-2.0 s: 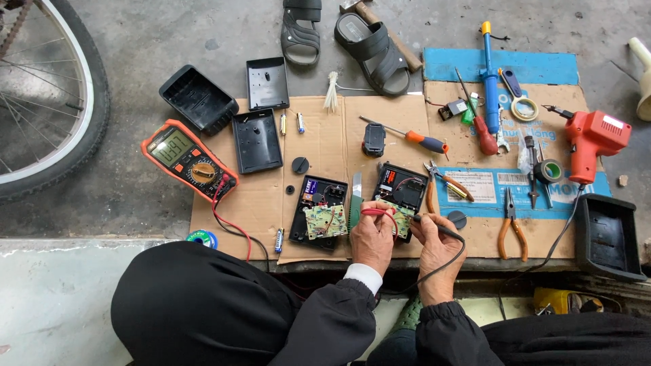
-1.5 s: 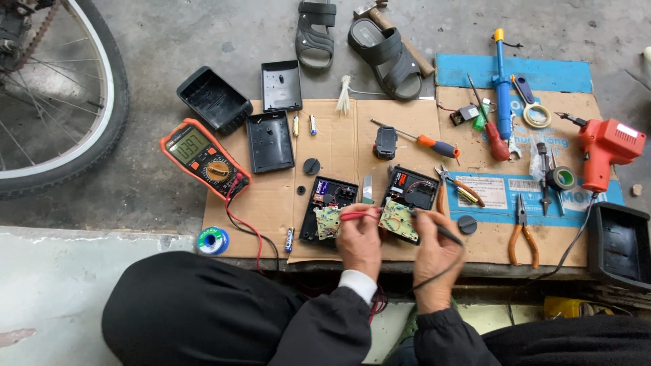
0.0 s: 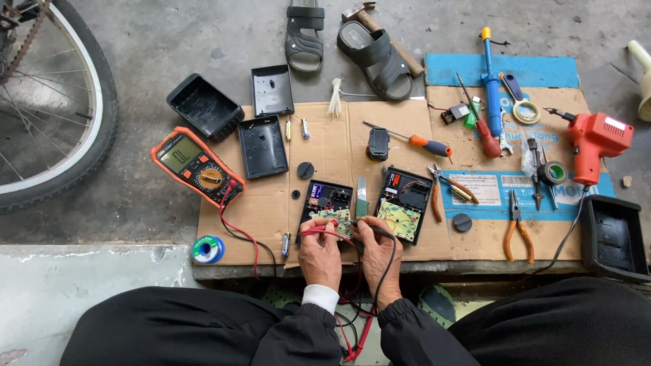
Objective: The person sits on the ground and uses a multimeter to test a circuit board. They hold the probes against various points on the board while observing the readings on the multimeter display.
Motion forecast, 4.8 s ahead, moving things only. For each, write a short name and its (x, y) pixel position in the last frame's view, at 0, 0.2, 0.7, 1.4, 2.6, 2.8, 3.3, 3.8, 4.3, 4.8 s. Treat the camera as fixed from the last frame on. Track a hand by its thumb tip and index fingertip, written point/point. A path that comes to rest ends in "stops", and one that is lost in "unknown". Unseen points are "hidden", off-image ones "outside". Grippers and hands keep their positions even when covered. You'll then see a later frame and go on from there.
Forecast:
red multimeter probe: (318, 230) (317, 229) (318, 227) (315, 226) (314, 226) (320, 227) (364, 215) (388, 218) stops
black multimeter probe: (370, 228) (372, 229) (375, 227) (371, 228) (373, 227) (376, 227) (450, 236) stops
left hand: (329, 223)/(326, 223) (329, 224)/(326, 222) (327, 224)/(326, 222) (327, 224)/(325, 224) (324, 223)/(321, 220) (334, 224)/(331, 222) (378, 209)/(375, 208) (400, 216)/(397, 213) (402, 215)/(397, 212) (405, 214)/(401, 213)
right hand: (362, 222)/(360, 219) (362, 221)/(360, 218) (362, 223)/(356, 223) (359, 224)/(356, 222) (355, 221)/(356, 216) (361, 221)/(362, 216) (435, 226)/(438, 221) stops

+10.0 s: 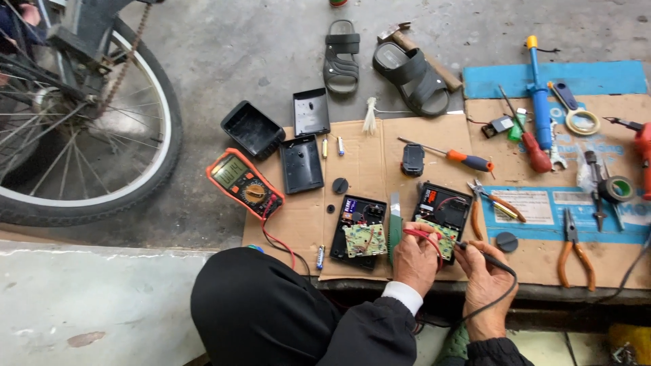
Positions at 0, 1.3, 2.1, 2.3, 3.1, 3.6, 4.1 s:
red multimeter probe: (421, 234) (422, 234) (423, 234) (424, 234) (412, 233) (337, 245) (345, 242)
black multimeter probe: (482, 254) (481, 254) (483, 255) (484, 255) (491, 257) (403, 250) (400, 250)
left hand: (433, 236)/(429, 231) (432, 237)/(430, 232) (435, 236)/(432, 233) (434, 236)/(432, 233) (426, 232)/(425, 231) (348, 241)/(347, 241) (355, 239)/(353, 237)
right hand: (471, 246)/(470, 245) (470, 248)/(470, 246) (471, 248)/(471, 245) (472, 248)/(471, 245) (478, 247)/(476, 245) (391, 247)/(387, 247) (386, 245)/(385, 242)

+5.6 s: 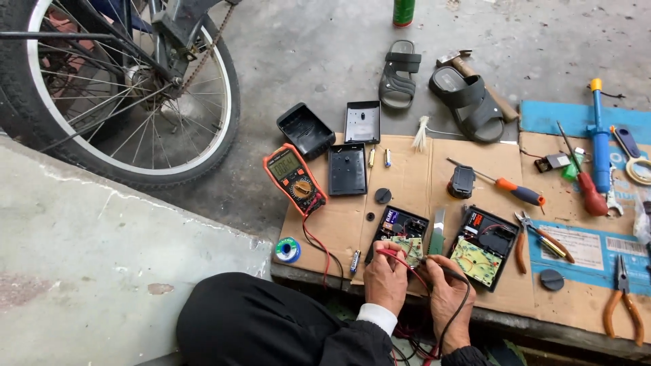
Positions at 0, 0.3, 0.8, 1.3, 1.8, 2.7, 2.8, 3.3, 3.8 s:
red multimeter probe: (391, 252) (390, 252) (389, 253) (388, 252) (321, 207) (298, 190) (298, 190) (362, 245) (382, 257)
black multimeter probe: (442, 267) (444, 268) (442, 269) (441, 268) (447, 267) (440, 260) (440, 260) (458, 268) (450, 266)
left hand: (399, 253)/(397, 251) (399, 255)/(397, 252) (399, 255)/(396, 251) (399, 254)/(396, 251) (319, 208)/(327, 202) (294, 189)/(301, 197) (291, 188)/(302, 196) (361, 233)/(368, 218) (376, 234)/(399, 251)
right hand: (430, 262)/(428, 258) (431, 262)/(428, 259) (430, 262)/(427, 259) (431, 261)/(428, 258) (434, 258)/(430, 256) (425, 254)/(423, 250) (426, 255)/(426, 249) (444, 262)/(440, 260) (437, 262)/(433, 260)

